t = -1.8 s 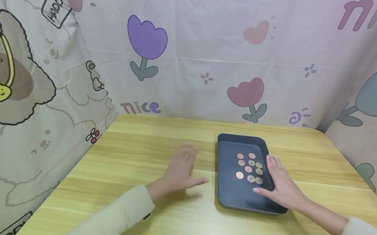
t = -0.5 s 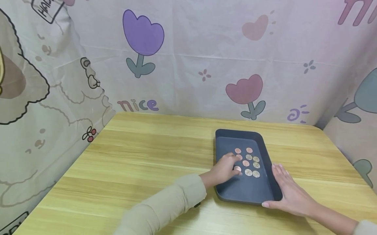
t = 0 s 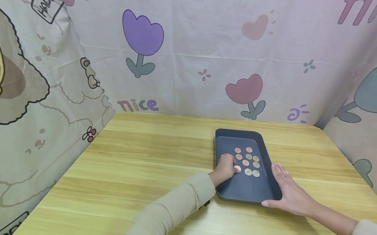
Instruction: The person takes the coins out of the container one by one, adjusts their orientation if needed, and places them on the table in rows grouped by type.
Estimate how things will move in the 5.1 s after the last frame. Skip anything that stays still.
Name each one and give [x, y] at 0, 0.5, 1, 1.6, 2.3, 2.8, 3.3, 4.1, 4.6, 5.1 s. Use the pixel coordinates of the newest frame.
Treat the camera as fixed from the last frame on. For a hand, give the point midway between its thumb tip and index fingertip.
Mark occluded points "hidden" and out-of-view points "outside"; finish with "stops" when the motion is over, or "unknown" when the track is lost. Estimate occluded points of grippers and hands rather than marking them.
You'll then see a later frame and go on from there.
copper coin: [237, 168] [238, 168] [240, 168] [214, 154] [200, 156] stops
left hand: [235, 170] [235, 172] [236, 169] [208, 155] [193, 157] [195, 159] [205, 148] [244, 163] [246, 172] [246, 173]

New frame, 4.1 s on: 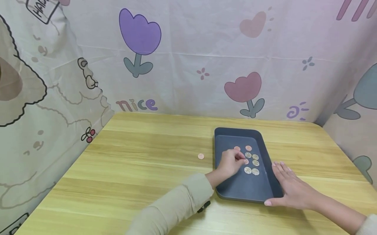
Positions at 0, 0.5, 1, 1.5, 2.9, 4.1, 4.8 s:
gold coin: [247, 170] [247, 170] [248, 171] [247, 173] [207, 164] [200, 173] hidden
left hand: [244, 162] [245, 171] [245, 172] [242, 173] [201, 166] [192, 171] [229, 164]

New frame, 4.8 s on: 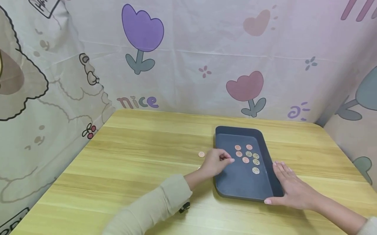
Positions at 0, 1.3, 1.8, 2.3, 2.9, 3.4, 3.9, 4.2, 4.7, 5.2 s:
gold coin: [256, 170] [256, 170] [255, 171] [254, 172] [242, 165] [220, 163] [202, 163] [192, 167] [186, 168] [185, 169]
left hand: [230, 162] [254, 171] unknown

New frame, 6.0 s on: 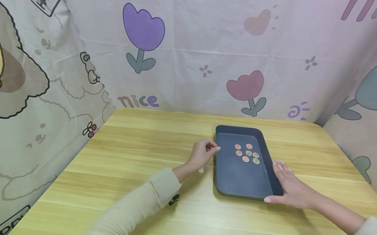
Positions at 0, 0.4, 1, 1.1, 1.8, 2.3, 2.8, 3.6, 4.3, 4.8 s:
copper coin: [246, 159] [246, 159] [246, 159] [246, 159] [246, 159] [246, 159] [243, 156] [214, 148] [190, 150] [189, 152]
left hand: [215, 150] [230, 147] [244, 157] [246, 159] [244, 161] [242, 159] [236, 158] [209, 149] [184, 152] [182, 155]

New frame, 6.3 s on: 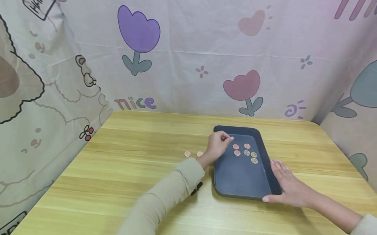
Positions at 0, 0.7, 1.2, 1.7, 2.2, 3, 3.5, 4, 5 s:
copper coin: [237, 153] [237, 153] [237, 153] [237, 154] [237, 154] [236, 155] [231, 151] [217, 150] [177, 150]
left hand: [228, 140] [235, 152] [235, 153] [235, 154] [233, 157] [230, 156] [225, 152] [210, 152] [170, 153]

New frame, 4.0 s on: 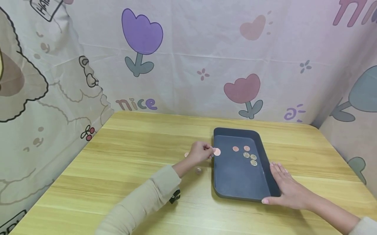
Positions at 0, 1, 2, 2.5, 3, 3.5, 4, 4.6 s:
copper coin: [217, 151] [178, 151] [172, 154] stops
left hand: [210, 153] [171, 154] [166, 154] [186, 146] [205, 141] [224, 139] [234, 142] [234, 148]

